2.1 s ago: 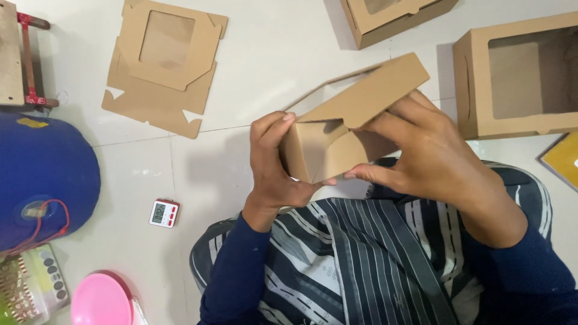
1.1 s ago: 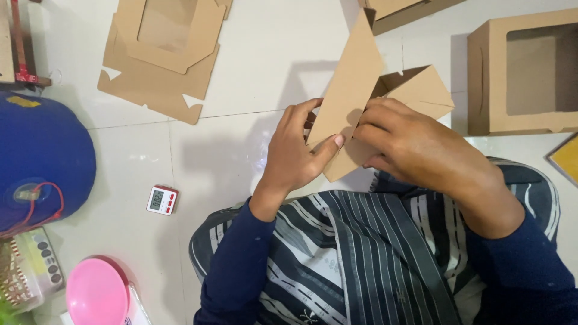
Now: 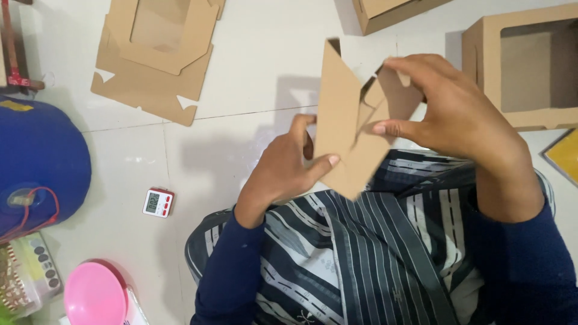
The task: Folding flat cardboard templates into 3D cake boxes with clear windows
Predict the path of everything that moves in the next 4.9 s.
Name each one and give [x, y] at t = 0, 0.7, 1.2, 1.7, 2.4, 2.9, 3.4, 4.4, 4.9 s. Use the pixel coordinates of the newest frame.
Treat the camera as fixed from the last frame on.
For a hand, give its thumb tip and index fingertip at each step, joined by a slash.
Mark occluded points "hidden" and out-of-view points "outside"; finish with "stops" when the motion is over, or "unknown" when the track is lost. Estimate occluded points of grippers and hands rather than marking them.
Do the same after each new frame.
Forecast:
brown cardboard cake box with clear window: [363, 122] [350, 162] [357, 168] [352, 114] [334, 93] [335, 94] [326, 98] [308, 97] [331, 133]
left hand: [333, 153]/[317, 125] [329, 139]/[331, 116] [348, 149]/[349, 124] [341, 168]/[311, 118] [318, 116]/[304, 87] [325, 125]/[295, 93] [312, 123]/[289, 95] [306, 132]/[272, 91] [338, 183]/[321, 112]
right hand: [379, 134]/[387, 64] [348, 101]/[338, 94] [357, 96]/[347, 91] [367, 149]/[364, 141] [352, 114]/[363, 49] [339, 118]/[368, 47] [326, 134]/[356, 61] [351, 151]/[349, 58] [351, 171]/[328, 98]

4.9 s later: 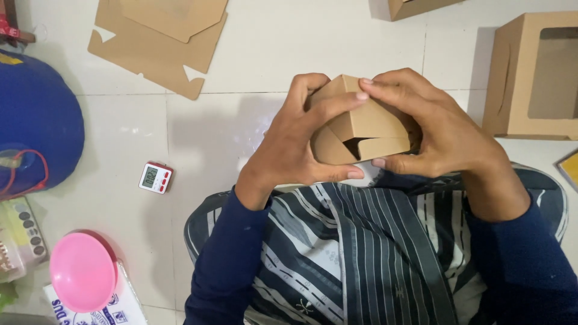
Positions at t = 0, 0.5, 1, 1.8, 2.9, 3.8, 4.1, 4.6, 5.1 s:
brown cardboard cake box with clear window: [361, 122] [365, 108] [360, 109] [373, 127] [373, 130] [363, 138] [345, 100] [399, 47] outside
left hand: [362, 176]/[356, 97] [368, 151]/[347, 82] [372, 148]/[347, 71] [379, 164]/[360, 92] [336, 137]/[337, 69] [290, 84]/[301, 46] [238, 61]/[253, 41] [312, 63]/[293, 17] outside
right hand: [376, 164]/[363, 83] [382, 139]/[376, 105] [374, 138]/[373, 124] [384, 164]/[379, 100] [393, 161]/[380, 85] [421, 113]/[411, 81] [425, 100]/[407, 26] [493, 56]/[486, 54] [570, 124]/outside

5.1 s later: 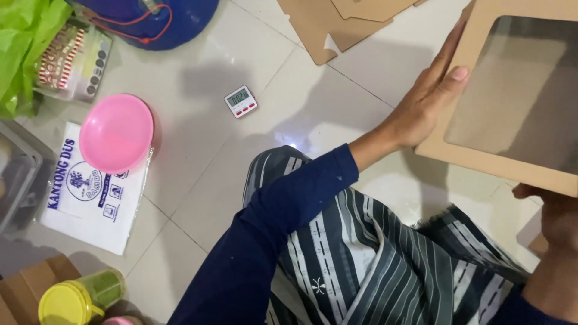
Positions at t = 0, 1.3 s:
brown cardboard cake box with clear window: [519, 90] [408, 99]
left hand: [458, 71]/[457, 22] [358, 164]/[326, 103]
right hand: [524, 189]/[530, 189] [483, 127]/[452, 107]

